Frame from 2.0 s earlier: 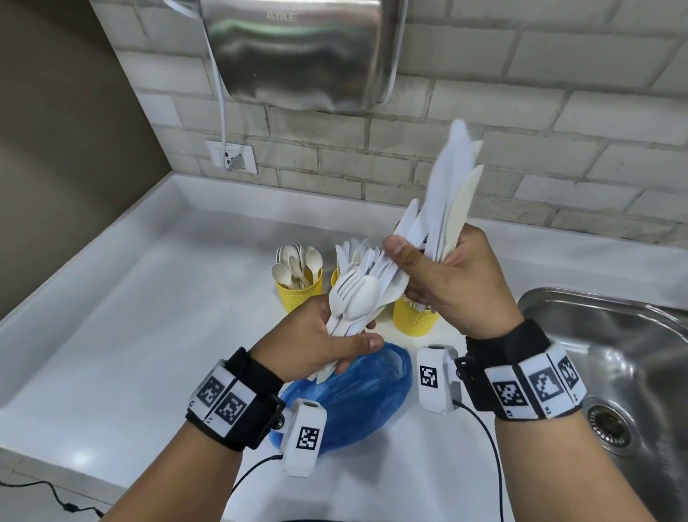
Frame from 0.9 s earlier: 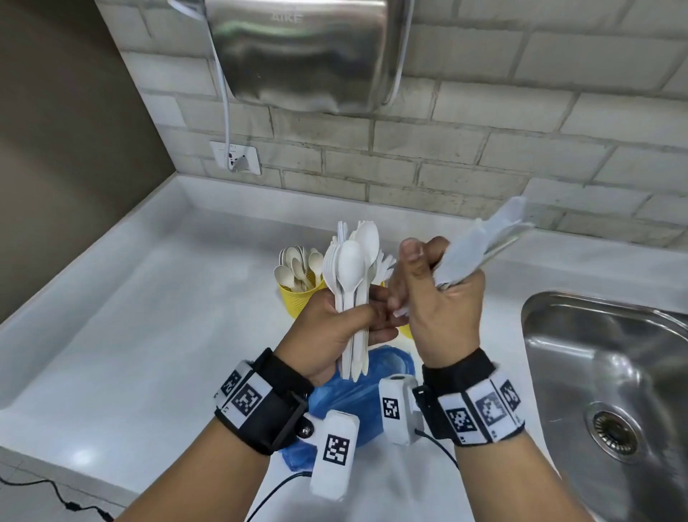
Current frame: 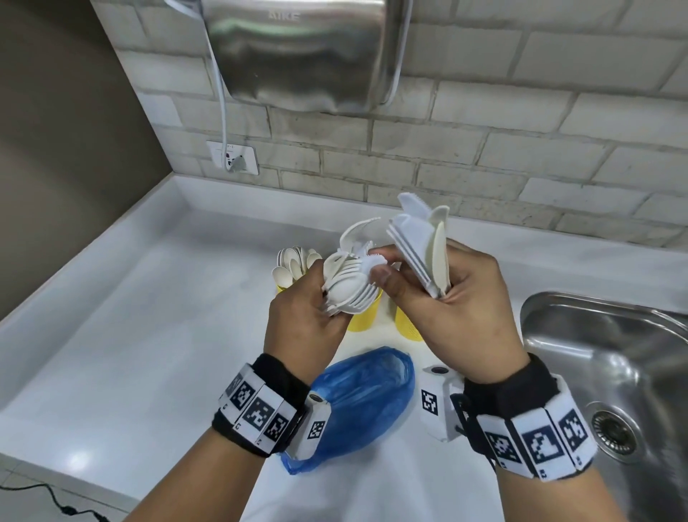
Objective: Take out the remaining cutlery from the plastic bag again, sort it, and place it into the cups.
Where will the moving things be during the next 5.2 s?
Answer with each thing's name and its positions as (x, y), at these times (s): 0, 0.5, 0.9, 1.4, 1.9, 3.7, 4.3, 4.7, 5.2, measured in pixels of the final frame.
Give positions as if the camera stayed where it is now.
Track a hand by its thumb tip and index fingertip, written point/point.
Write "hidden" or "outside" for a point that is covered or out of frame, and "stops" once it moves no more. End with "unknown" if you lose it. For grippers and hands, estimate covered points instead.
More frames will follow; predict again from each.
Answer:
bunch of white plastic knives: (424, 245) (500, 215) (480, 204) (537, 227) (502, 253) (493, 243) (463, 237) (395, 241) (453, 221)
bunch of white plastic cutlery with spoons: (349, 283) (348, 284) (354, 285) (361, 289) (343, 291) (341, 301) (354, 290) (348, 281) (350, 279)
left hand: (351, 297)/(347, 265) (345, 302)/(334, 271) (354, 303)/(343, 279) (362, 308)/(350, 293) (367, 313)/(361, 324) (364, 312)/(351, 293) (364, 300)/(366, 274) (315, 301)/(330, 266) (317, 297)/(328, 270)
right hand: (378, 268)/(380, 266) (415, 237)/(418, 240) (429, 222)/(431, 234) (500, 209)/(476, 202) (494, 222)/(474, 232) (432, 244)/(452, 292) (389, 250)/(406, 278) (375, 269)/(398, 290) (406, 245)/(423, 287)

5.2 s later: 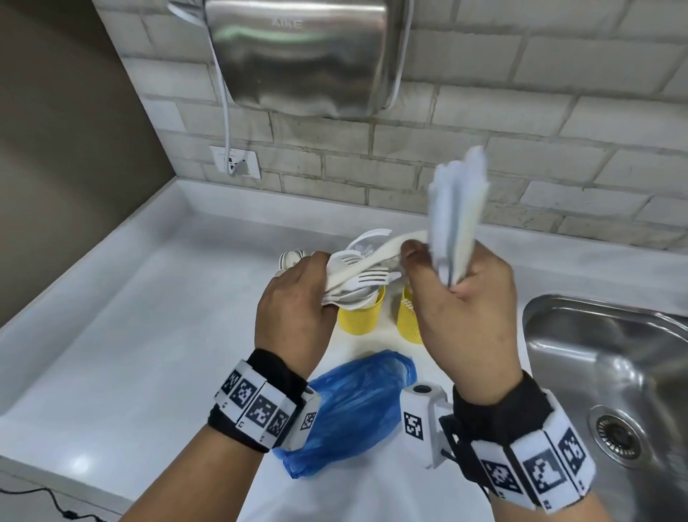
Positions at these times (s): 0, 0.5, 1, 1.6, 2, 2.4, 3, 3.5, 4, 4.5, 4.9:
bunch of white plastic knives: (455, 224) (513, 260) (511, 222) (461, 238) (432, 236) (397, 235) (432, 222) (468, 204) (535, 236) (531, 225) (420, 247)
bunch of white plastic cutlery with spoons: (353, 282) (305, 261) (325, 271) (333, 279) (336, 275) (345, 274) (350, 276) (347, 280) (341, 277) (329, 290) (347, 298)
left hand: (320, 300)/(331, 273) (344, 265)/(335, 271) (365, 283)/(349, 294) (370, 310)/(349, 293) (374, 303)/(361, 278) (375, 304)/(371, 272) (377, 319)/(370, 293) (375, 324)/(365, 298) (366, 310)/(362, 297) (359, 279)/(363, 303) (370, 280)/(380, 294)
right hand: (408, 248)/(425, 289) (470, 248)/(456, 252) (453, 211)/(465, 216) (396, 267)/(388, 273) (373, 263)/(370, 273) (362, 271)/(375, 275) (380, 251)/(394, 254) (411, 229)/(417, 239) (495, 210)/(489, 221) (483, 194)/(476, 235) (370, 247)/(379, 277)

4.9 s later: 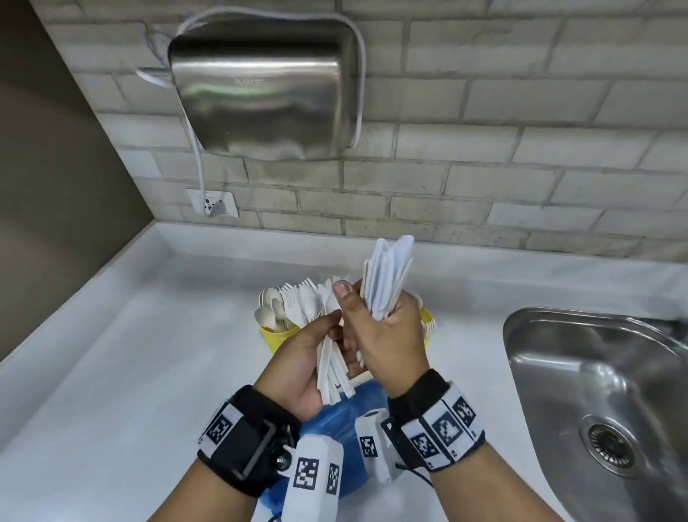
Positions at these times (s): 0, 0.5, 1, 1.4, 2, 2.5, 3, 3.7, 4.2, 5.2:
bunch of white plastic knives: (384, 282) (415, 280) (465, 273) (354, 275) (333, 295) hidden hidden hidden hidden (330, 302)
bunch of white plastic cutlery with spoons: (323, 334) (312, 320) (261, 330) (261, 330) (266, 325) (269, 318) (285, 320) (308, 334) (304, 327) (314, 333)
left hand: (343, 314)/(354, 328) (339, 307)/(345, 325) (283, 319)/(294, 336) (286, 321)/(298, 326) (289, 317)/(298, 328) (293, 316)/(309, 326) (322, 321)/(315, 342) (342, 338)/(339, 342) (348, 334)/(343, 326) (344, 338)/(340, 337)
right hand: (337, 285)/(347, 314) (375, 278)/(372, 300) (426, 263)/(429, 276) (332, 278)/(347, 294) (319, 303)/(338, 292) (312, 309)/(322, 279) (335, 312)/(315, 283) (355, 318)/(340, 301) (334, 323)/(340, 302) (389, 235)/(393, 228)

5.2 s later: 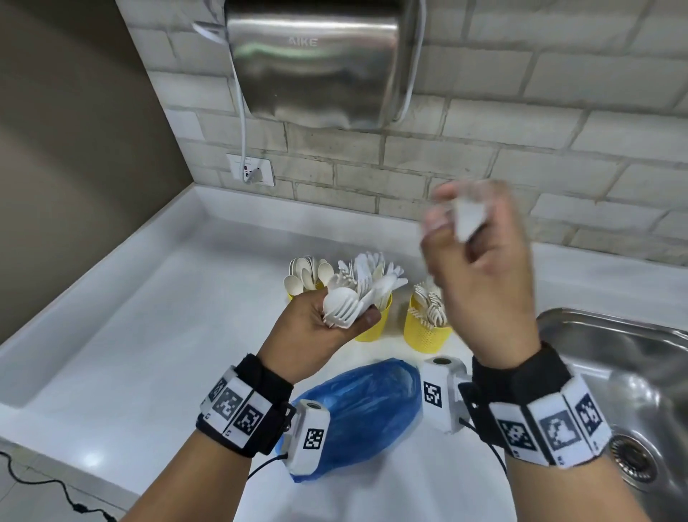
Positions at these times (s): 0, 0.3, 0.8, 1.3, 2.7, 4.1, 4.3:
bunch of white plastic cutlery with spoons: (346, 302) (345, 300) (349, 304) (354, 304) (361, 301) (350, 301) (295, 277)
bunch of white plastic forks: (468, 215) (385, 248) (480, 225) (380, 265) (443, 236) (484, 212) (529, 212)
left hand: (376, 310)/(372, 309) (373, 312)/(364, 318) (371, 313)/(368, 310) (362, 315)/(359, 305) (364, 310)/(367, 299) (332, 311)/(340, 286) (304, 286)/(299, 293)
right hand: (440, 206)/(446, 199) (375, 251)/(372, 255) (497, 191)/(458, 215) (369, 277)/(394, 295) (405, 253)/(416, 275) (439, 233)/(442, 257) (484, 222)/(487, 246)

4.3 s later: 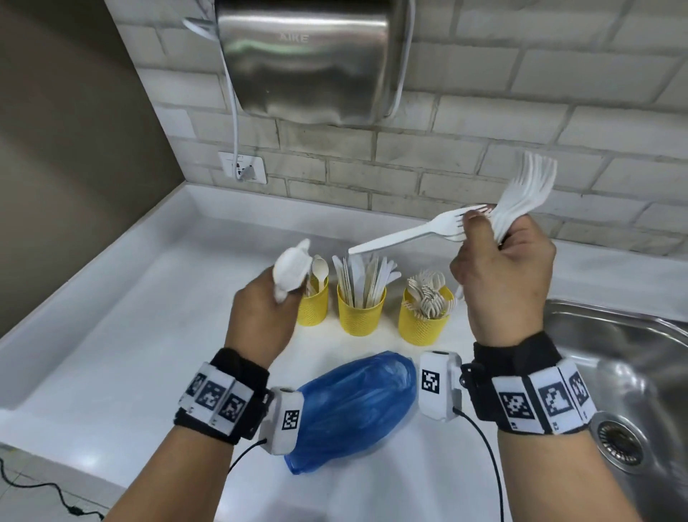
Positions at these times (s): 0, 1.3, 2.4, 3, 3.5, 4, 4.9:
bunch of white plastic cutlery with spoons: (290, 271) (332, 269) (320, 270) (334, 274) (341, 266) (357, 278) (341, 262)
bunch of white plastic forks: (516, 202) (437, 233) (493, 222) (446, 245) (409, 247) (426, 256) (445, 231)
left hand: (299, 280)/(294, 287) (361, 271)/(373, 269) (344, 288)/(341, 295) (367, 276)/(367, 308) (375, 270)/(386, 294) (385, 295)/(392, 303) (348, 256)/(368, 271)
right hand: (474, 213)/(476, 236) (412, 230)/(402, 249) (440, 221)/(444, 232) (409, 245)/(411, 257) (400, 247)/(371, 261) (394, 246)/(385, 275) (415, 226)/(398, 250)

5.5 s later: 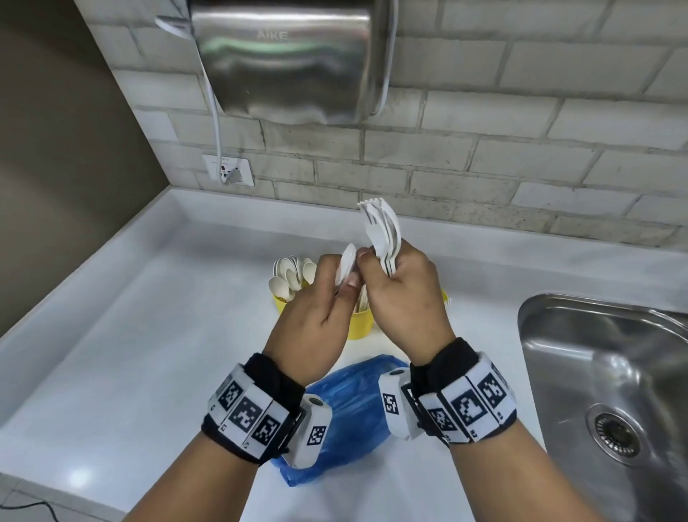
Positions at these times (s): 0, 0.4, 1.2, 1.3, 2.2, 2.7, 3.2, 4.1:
bunch of white plastic cutlery with spoons: (345, 267) (355, 264) (276, 234) (280, 240) (290, 265) (296, 278) stops
bunch of white plastic forks: (383, 237) (377, 235) (465, 244) (465, 247) (452, 263) (437, 266) (419, 282) (478, 270)
left hand: (351, 275)/(354, 280) (347, 278)/(358, 270) (280, 230)/(271, 231) (286, 237)/(275, 237) (316, 277)/(315, 247) (395, 292)/(397, 282) (390, 305)/(389, 320) (413, 326)/(414, 303)
right hand: (366, 251)/(370, 275) (361, 252)/(359, 262) (430, 256)/(430, 264) (431, 257)/(429, 268) (434, 269)/(428, 277) (417, 258)/(397, 278) (381, 284)/(382, 294) (453, 269)/(455, 278)

